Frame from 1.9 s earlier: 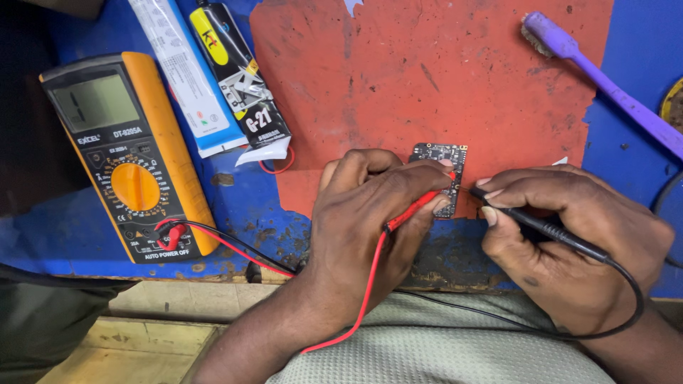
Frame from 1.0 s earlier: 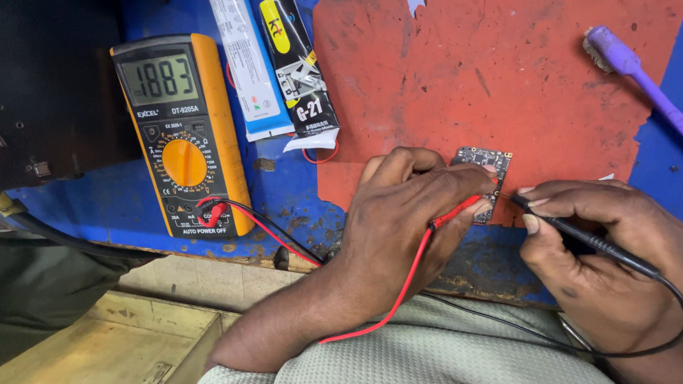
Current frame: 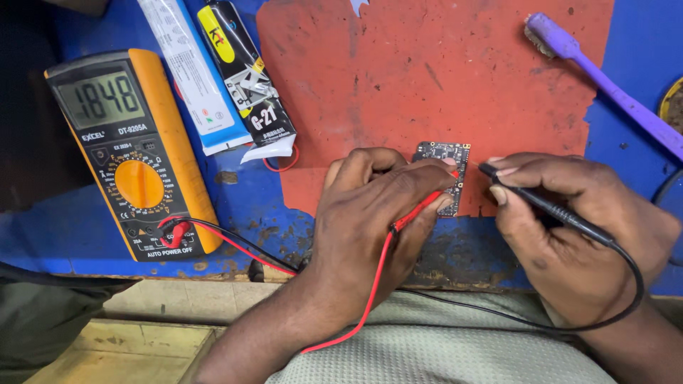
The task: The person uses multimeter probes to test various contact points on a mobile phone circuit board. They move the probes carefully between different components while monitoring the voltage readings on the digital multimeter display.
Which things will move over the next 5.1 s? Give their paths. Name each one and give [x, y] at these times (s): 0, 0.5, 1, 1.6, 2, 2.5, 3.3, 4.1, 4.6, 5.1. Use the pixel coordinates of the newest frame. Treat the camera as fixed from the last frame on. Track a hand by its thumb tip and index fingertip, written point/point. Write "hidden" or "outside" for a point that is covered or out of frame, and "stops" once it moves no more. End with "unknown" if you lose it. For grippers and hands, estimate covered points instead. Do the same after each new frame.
right hand: [506, 193]/[525, 171] [503, 175]/[522, 163] [502, 186]/[519, 170] [503, 189]/[519, 173] [502, 194]/[515, 172] [502, 202]/[511, 175] [505, 196]/[519, 175] [499, 206]/[510, 181] [497, 200]/[515, 183] [493, 195]/[512, 180]

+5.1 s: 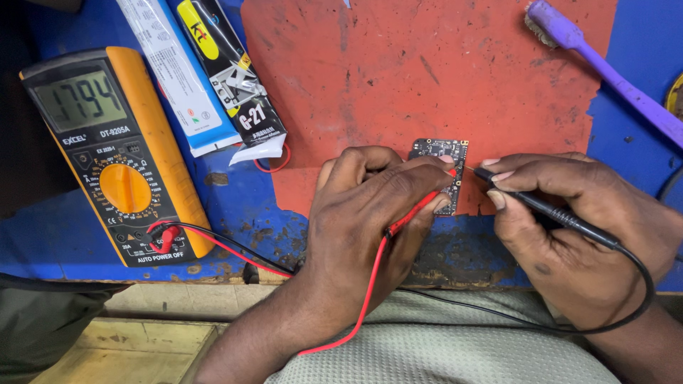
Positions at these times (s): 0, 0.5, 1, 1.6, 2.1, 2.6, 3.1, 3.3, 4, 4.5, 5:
left hand: [441, 207]/[446, 173] [431, 203]/[431, 183] [430, 205]/[435, 179] [434, 204]/[437, 178] [439, 203]/[438, 178] [434, 204]/[437, 179] [434, 205]/[439, 177] [433, 202]/[441, 171] [439, 205]/[441, 176] stops
right hand: [493, 190]/[512, 174] [500, 193]/[519, 173] [500, 202]/[515, 175] [500, 204]/[505, 179] [496, 207]/[503, 176] [496, 198]/[514, 175] [503, 211]/[504, 183] [502, 208]/[507, 181] [499, 209]/[501, 180] [495, 194]/[515, 173] [494, 193]/[514, 176]

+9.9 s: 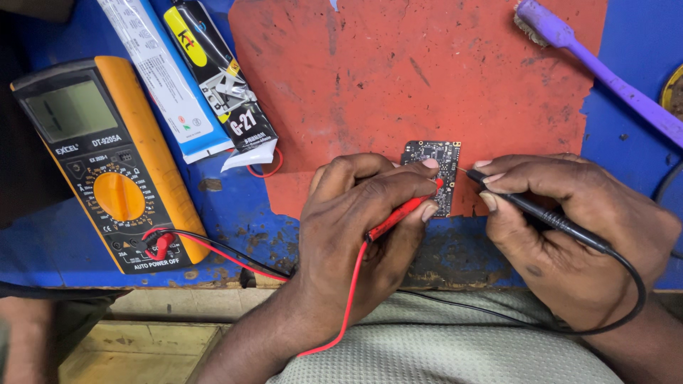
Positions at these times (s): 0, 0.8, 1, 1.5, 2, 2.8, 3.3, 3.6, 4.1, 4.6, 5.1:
red multimeter probe: [399, 213] [399, 213] [399, 214] [399, 213] [399, 213] [399, 214] [399, 213] [396, 214] [396, 214] [361, 213] [374, 215]
left hand: [433, 207]/[431, 185] [431, 206]/[429, 184] [432, 206]/[431, 184] [433, 207]/[431, 185] [433, 207]/[431, 185] [431, 209]/[431, 183] [430, 207]/[431, 182] [428, 207]/[427, 184] [428, 206]/[426, 183] [403, 195]/[399, 178] [401, 196]/[398, 185]
right hand: [483, 196]/[502, 176] [485, 198]/[503, 177] [487, 198]/[504, 176] [490, 202]/[505, 178] [488, 209]/[502, 178] [486, 201]/[505, 175] [482, 197]/[505, 179] [479, 205]/[504, 183] [472, 201]/[501, 184] [474, 202]/[502, 184] [483, 206]/[507, 188]

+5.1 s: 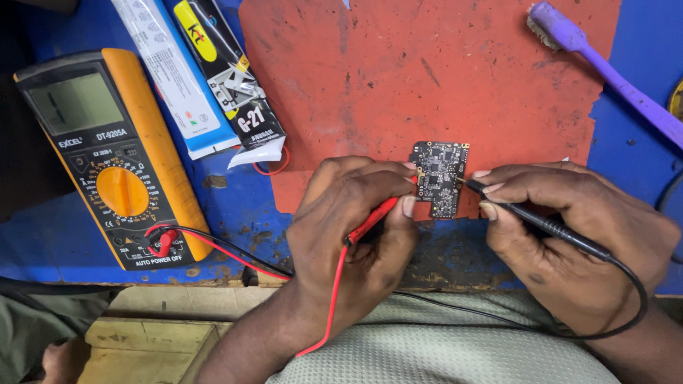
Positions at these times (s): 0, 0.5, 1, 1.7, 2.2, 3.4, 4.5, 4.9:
red multimeter probe: [378, 214] [412, 218] [410, 216] [377, 217] stops
black multimeter probe: [536, 220] [569, 226] [569, 218] [542, 212] [542, 211] [538, 213] [547, 211] [548, 207]
left hand: [405, 197]/[402, 185] [434, 212]/[425, 199] [432, 211]/[424, 199] [405, 207]/[397, 194] [409, 204]/[402, 191] [404, 207]/[397, 194] [403, 204]/[402, 189] [403, 203]/[401, 190]
right hand: [485, 208]/[509, 191] [516, 211]/[524, 204] [520, 204]/[527, 201] [508, 216]/[493, 190] [506, 216]/[498, 187] [488, 198]/[510, 180] [504, 214]/[500, 185] [498, 206]/[498, 185]

